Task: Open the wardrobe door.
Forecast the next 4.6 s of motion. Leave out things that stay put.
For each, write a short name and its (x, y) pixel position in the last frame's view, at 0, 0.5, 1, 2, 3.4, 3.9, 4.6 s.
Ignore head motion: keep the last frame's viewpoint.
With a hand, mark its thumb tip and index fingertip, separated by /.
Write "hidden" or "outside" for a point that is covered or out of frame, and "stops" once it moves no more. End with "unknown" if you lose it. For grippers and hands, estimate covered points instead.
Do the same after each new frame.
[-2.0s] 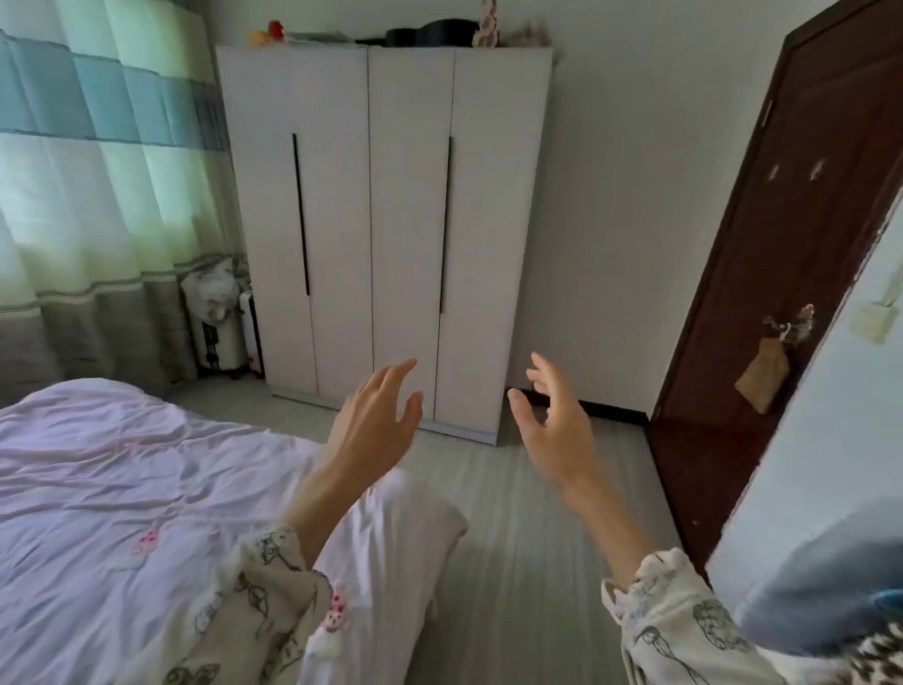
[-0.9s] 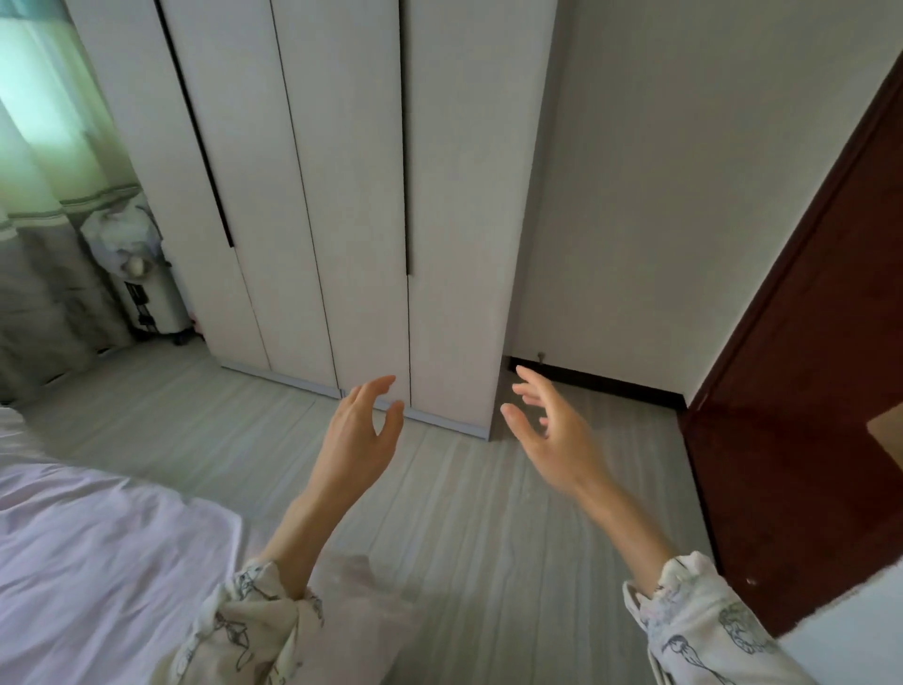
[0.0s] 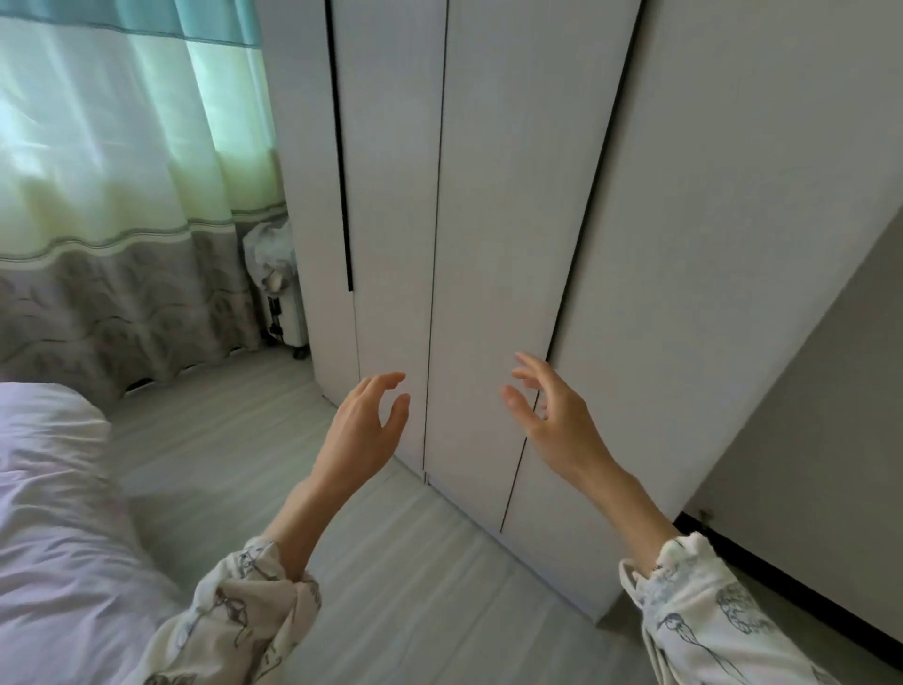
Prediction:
wardrobe door with long black handle: (308, 198) (308, 198) (308, 198) (308, 198) (294, 145) (266, 155) (230, 151)
left hand: (405, 393)/(402, 370) (355, 262)/(354, 252) (287, 203)/(286, 195) (316, 149)/(324, 137) (264, 153)/(274, 141) (218, 143)/(231, 142) (141, 142)/(156, 138)
right hand: (501, 385)/(508, 349) (411, 246)/(413, 227) (342, 188)/(344, 173) (357, 173)/(357, 143) (285, 165)/(291, 155) (244, 162)/(243, 155) (166, 145)/(173, 151)

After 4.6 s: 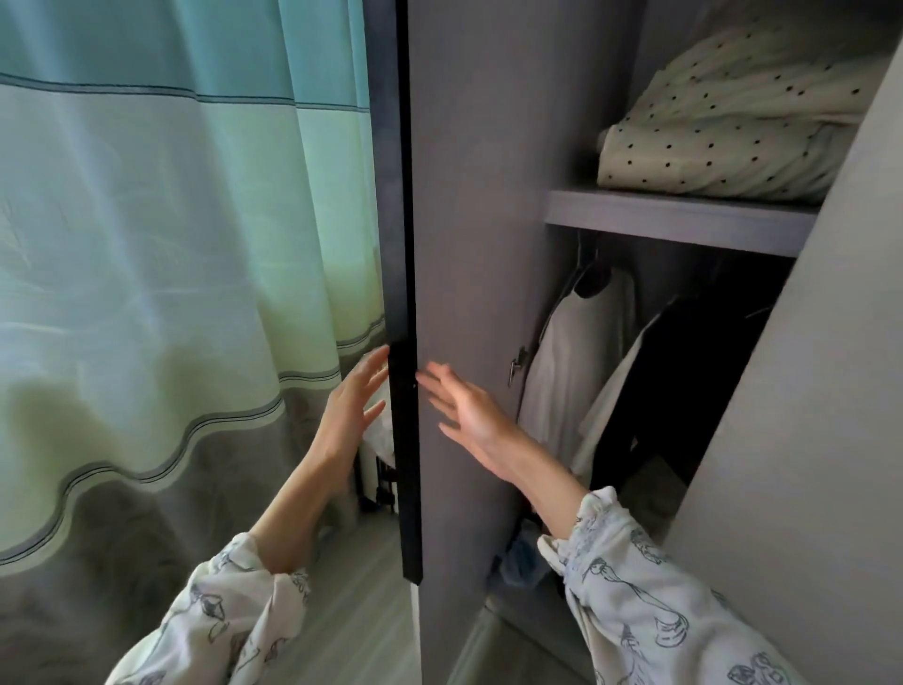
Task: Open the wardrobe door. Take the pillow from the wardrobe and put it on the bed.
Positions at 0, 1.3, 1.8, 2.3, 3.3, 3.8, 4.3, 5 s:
wardrobe door with long black handle: (468, 311) (500, 312) stops
plain wardrobe door without handle: (818, 466) outside outside outside outside outside stops
cream polka-dot pillow with pink underside: (762, 73) (762, 73) (762, 73) (762, 73) (762, 73) (762, 73) (762, 73) (878, 66)
left hand: (371, 362)/(397, 342) (810, 337)/(797, 275) (789, 358)/(808, 299) outside unknown
right hand: (442, 366)/(427, 362) (840, 382)/(862, 323) (856, 406)/(875, 334) outside unknown

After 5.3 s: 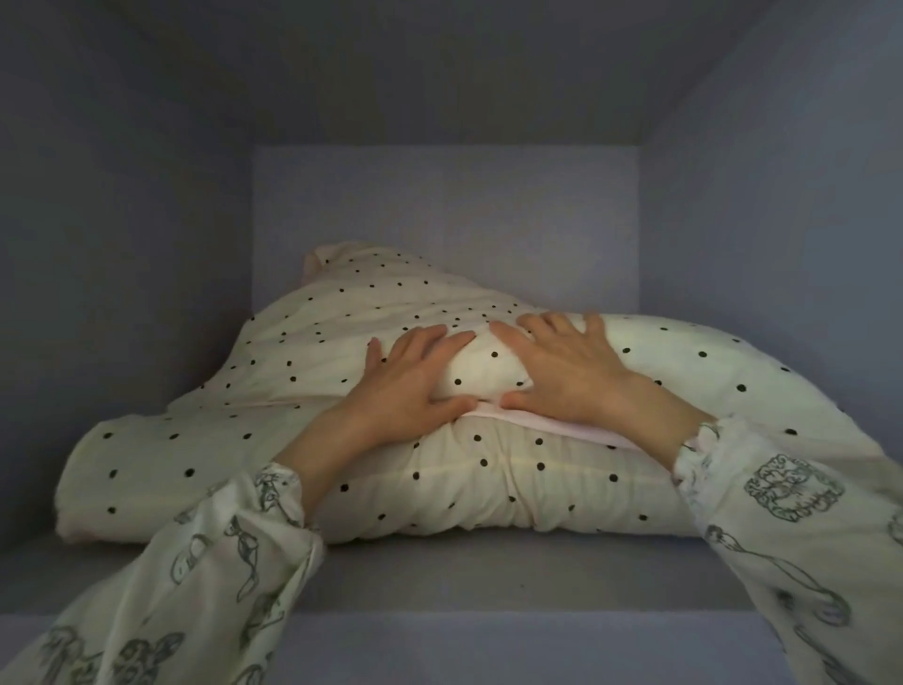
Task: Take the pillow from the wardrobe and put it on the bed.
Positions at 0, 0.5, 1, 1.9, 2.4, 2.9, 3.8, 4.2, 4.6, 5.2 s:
cream polka-dot pillow with pink underside: (480, 346) (489, 335) (502, 290) (671, 522) (629, 641) (562, 576) outside outside outside outside
left hand: (475, 397)/(470, 329) (457, 397)/(464, 311) (432, 333)/(465, 269) (501, 636)/(600, 451) outside/(657, 677) (536, 504)/(544, 417) (438, 504)/(362, 425) outside/(313, 636) (540, 617)/(500, 485) (523, 614)/(466, 487)
right hand: (494, 394)/(491, 315) (505, 358)/(525, 340) (565, 276)/(557, 256) (803, 587)/(831, 450) outside/(687, 641) (615, 546)/(608, 444) (617, 631)/(566, 528) (552, 606)/(575, 458) (587, 605)/(587, 484) outside

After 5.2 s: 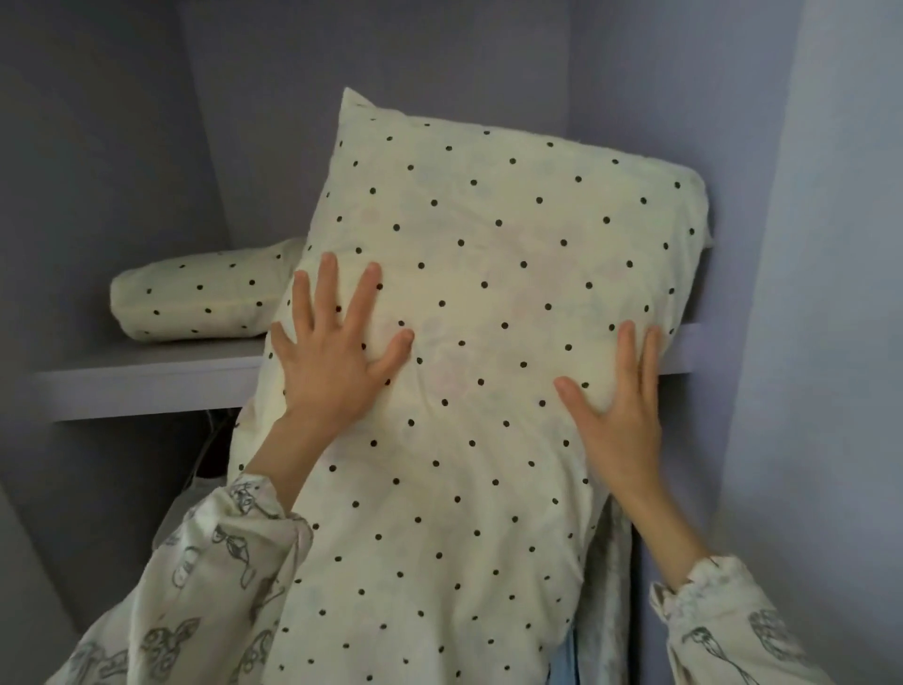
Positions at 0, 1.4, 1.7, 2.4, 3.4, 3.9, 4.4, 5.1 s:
cream polka-dot pillow with pink underside: (459, 403) outside outside hidden hidden hidden hidden hidden
left hand: (407, 330)/(372, 267) (313, 610)/(254, 498) outside/(302, 618) unknown
right hand: (558, 375)/(629, 315) outside/(746, 627) unknown

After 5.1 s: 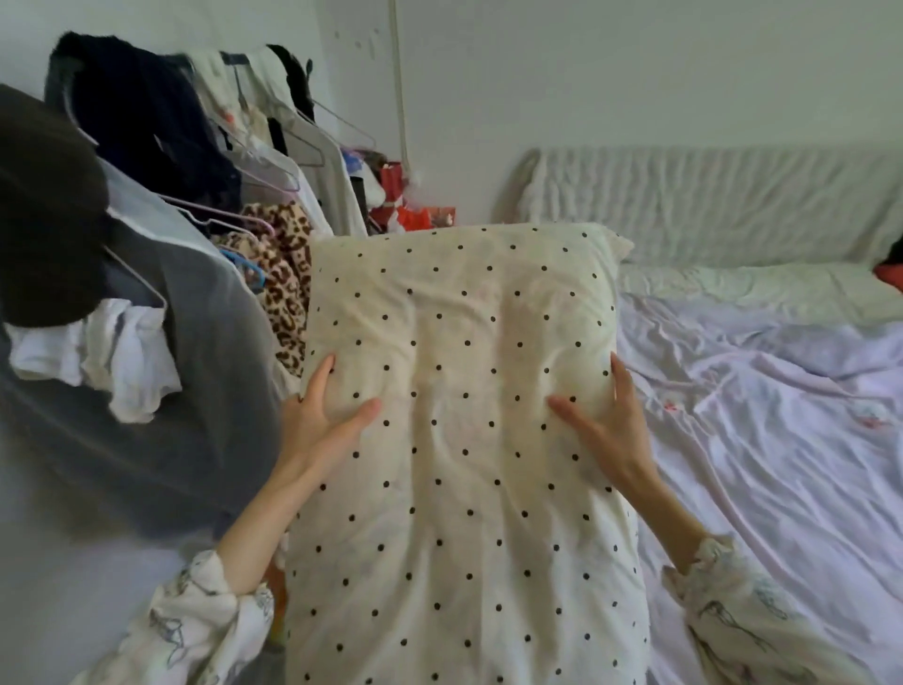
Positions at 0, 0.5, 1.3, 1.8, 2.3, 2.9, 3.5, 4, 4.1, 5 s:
cream polka-dot pillow with pink underside: (463, 466) (490, 331) (514, 242) (537, 203) (558, 195) (597, 198) (620, 241) (621, 262) stops
left hand: (378, 393)/(326, 346) (441, 278)/(410, 253) (489, 206)/(472, 196) (521, 171)/(508, 160) (556, 164)/(554, 157) (608, 168)/(610, 161) (633, 225)/(638, 222) (638, 245)/(634, 248) (640, 243)/(639, 245) (619, 238)/(615, 242)
right hand: (549, 395)/(607, 347) (548, 282)/(593, 260) (553, 211)/(583, 205) (573, 181)/(600, 179) (594, 185)/(612, 190) (634, 193)/(656, 204) (647, 245)/(664, 257) (647, 267)/(659, 281) (647, 265)/(657, 277) (633, 262)/(642, 280)

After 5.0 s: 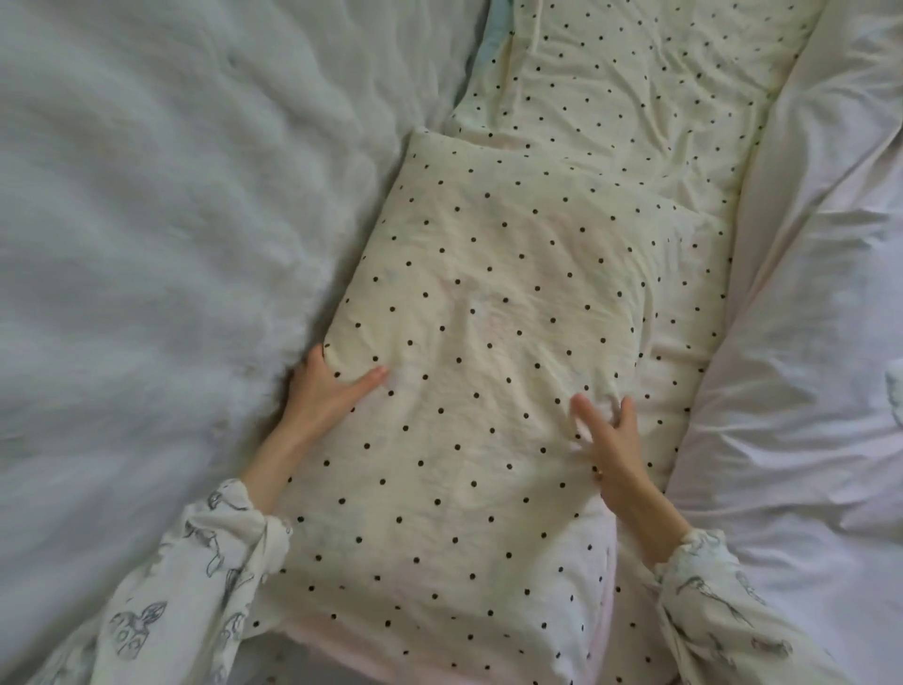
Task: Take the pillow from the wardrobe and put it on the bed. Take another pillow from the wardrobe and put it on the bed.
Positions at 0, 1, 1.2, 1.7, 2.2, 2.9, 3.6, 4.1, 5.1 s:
cream polka-dot pillow with pink underside: (466, 395) (457, 370) (467, 348) (460, 352) (428, 403) (428, 403) hidden hidden hidden
left hand: (392, 369)/(342, 344) (393, 231)/(359, 226) (406, 220)/(362, 200) (418, 282)/(406, 228) (415, 455)/(405, 397) (618, 660)/(596, 582) unknown
right hand: (566, 396)/(614, 385) (577, 297)/(619, 286) (580, 304)/(598, 289) (552, 331)/(597, 302) (476, 486)/(504, 429) outside unknown

